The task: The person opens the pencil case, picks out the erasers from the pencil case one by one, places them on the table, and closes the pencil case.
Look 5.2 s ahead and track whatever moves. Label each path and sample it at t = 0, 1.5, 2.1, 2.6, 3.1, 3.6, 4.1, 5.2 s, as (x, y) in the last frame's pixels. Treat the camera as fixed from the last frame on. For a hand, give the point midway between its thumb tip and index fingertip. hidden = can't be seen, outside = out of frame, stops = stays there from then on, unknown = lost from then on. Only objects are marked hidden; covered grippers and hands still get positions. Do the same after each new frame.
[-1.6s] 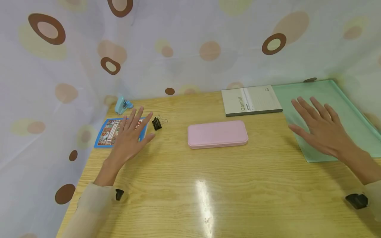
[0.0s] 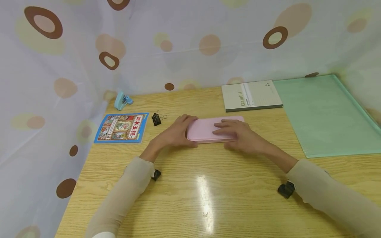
pink pencil case: (216, 130) (214, 128) (215, 128) (215, 130) (215, 130) (217, 129) (216, 121) (216, 121)
right hand: (222, 138) (219, 132) (219, 133) (220, 126) (230, 127) (244, 117) (243, 104) (245, 105)

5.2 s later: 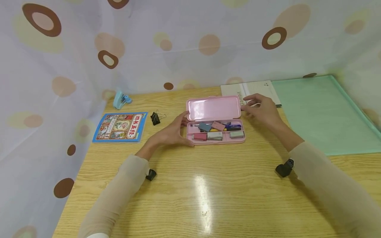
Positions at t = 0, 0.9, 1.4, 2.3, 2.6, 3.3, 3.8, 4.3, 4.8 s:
light pink eraser: (218, 126) (219, 125) (219, 125) (249, 112) (255, 115) stops
dark blue eraser: (205, 127) (205, 127) (205, 127) (205, 127) (205, 127) (205, 127) (205, 127) (203, 127) (215, 121)
right hand: (244, 105) (223, 124) (221, 125) (251, 112) (257, 115) (236, 119) (214, 126) (208, 128) (219, 122)

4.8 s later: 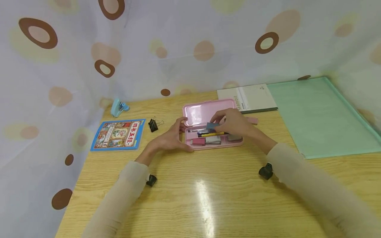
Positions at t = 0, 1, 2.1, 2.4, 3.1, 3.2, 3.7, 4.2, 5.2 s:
dark blue eraser: (213, 126) (267, 119) stops
pale gray-green eraser: (235, 138) (235, 138) (233, 137) (238, 131) (251, 127) (251, 127) hidden hidden hidden
right hand: (216, 126) (268, 118) (236, 137) (240, 132) (251, 127) (252, 127) (242, 132) (237, 140) (236, 140)

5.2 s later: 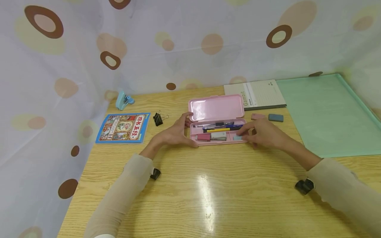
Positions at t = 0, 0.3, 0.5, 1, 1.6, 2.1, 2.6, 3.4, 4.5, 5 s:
light blue eraser: (238, 138) (238, 138) (238, 138) (256, 128) (277, 127) stops
white eraser: (218, 135) (218, 135) (218, 135) (218, 135) (218, 135) (218, 135) (218, 135) (219, 136) (259, 132) (260, 132)
right hand: (242, 137) (242, 137) (242, 135) (259, 126) (279, 124) (265, 123) (235, 131) (226, 135) (265, 131) (262, 130)

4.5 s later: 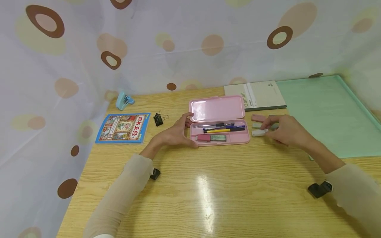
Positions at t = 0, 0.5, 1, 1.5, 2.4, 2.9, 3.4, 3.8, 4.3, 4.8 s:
dark pink eraser: (204, 138) (204, 138) (204, 138) (204, 137) (244, 132) (281, 134) stops
right hand: (265, 132) (263, 131) (229, 136) (211, 137) (248, 132) (286, 135) (269, 130) (239, 134) (225, 138) (223, 139)

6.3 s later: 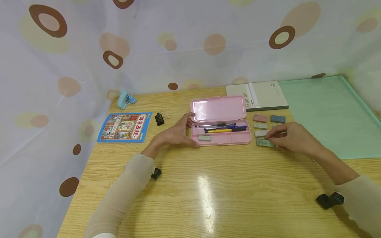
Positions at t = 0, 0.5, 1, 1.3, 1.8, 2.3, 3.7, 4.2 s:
off-white eraser: (205, 138) (205, 138) (205, 138) (205, 138) (203, 140) (202, 141) (265, 130) (285, 144)
right hand: (269, 138) (266, 133) (232, 135) (214, 140) (211, 141) (207, 140) (270, 127) (289, 139)

